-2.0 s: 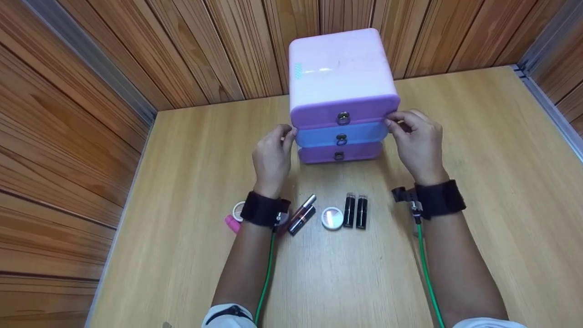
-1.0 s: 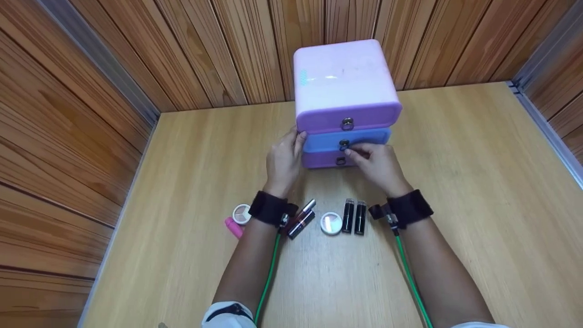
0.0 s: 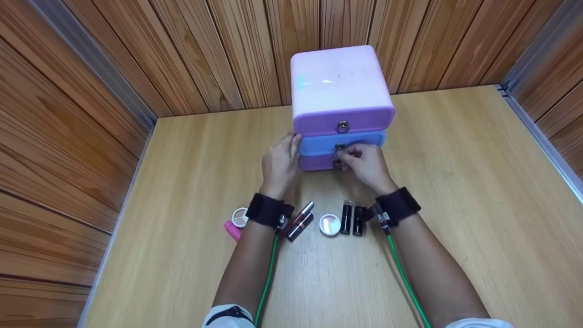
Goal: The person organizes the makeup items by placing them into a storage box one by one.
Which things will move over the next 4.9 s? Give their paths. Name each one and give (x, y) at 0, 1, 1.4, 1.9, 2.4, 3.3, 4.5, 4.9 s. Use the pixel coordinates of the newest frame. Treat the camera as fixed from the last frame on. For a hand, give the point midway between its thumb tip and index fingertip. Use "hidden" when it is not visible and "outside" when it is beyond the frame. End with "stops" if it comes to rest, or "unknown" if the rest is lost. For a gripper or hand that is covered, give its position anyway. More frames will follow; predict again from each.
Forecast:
blue plastic drawer: (341, 143) (342, 160) (342, 166) stops
right hand: (342, 157) (346, 190) (347, 199) (348, 202) (373, 205) (424, 221) (361, 214) (370, 221)

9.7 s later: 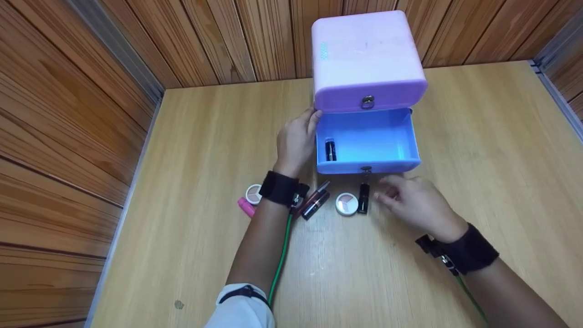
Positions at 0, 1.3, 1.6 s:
black lipstick with clear tip: (363, 198) (377, 206) (380, 209)

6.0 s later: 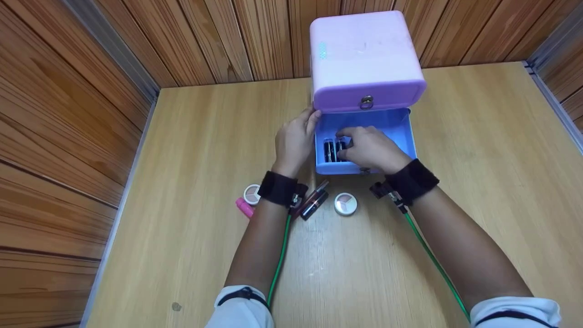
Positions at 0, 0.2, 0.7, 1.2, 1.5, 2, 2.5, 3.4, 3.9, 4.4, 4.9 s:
dark lipstick with pink band: (314, 205) (314, 205) (314, 205) (314, 205) (314, 205) (313, 206) (316, 217) (339, 232) (350, 220) (358, 204) (364, 183)
right hand: (340, 146) (341, 144) (344, 141) (342, 148) (341, 176) (323, 204) (323, 214) (341, 231) (344, 212) (354, 193) (363, 172)

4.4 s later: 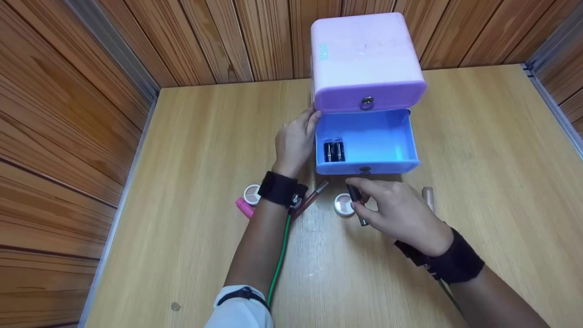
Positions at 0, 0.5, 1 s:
dark lipstick with pink band: (358, 204) (364, 184) (376, 142)
right hand: (354, 194) (363, 172) (379, 131)

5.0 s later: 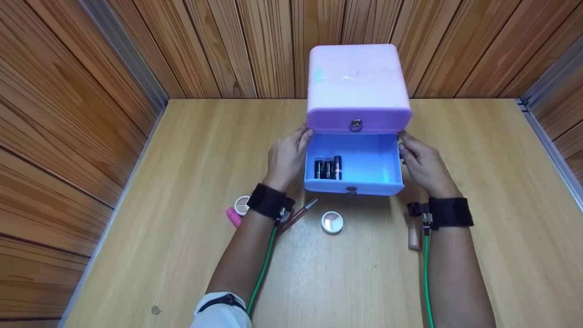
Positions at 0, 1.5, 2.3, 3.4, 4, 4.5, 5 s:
pink lip balm tube: (235, 219) (235, 219) (241, 226) (278, 210) (323, 158) (352, 147) (350, 154)
left hand: (313, 128) (259, 186) (251, 229) (294, 211) (343, 154) (370, 146) (364, 156)
right hand: (402, 136) (392, 147) (391, 154) stops

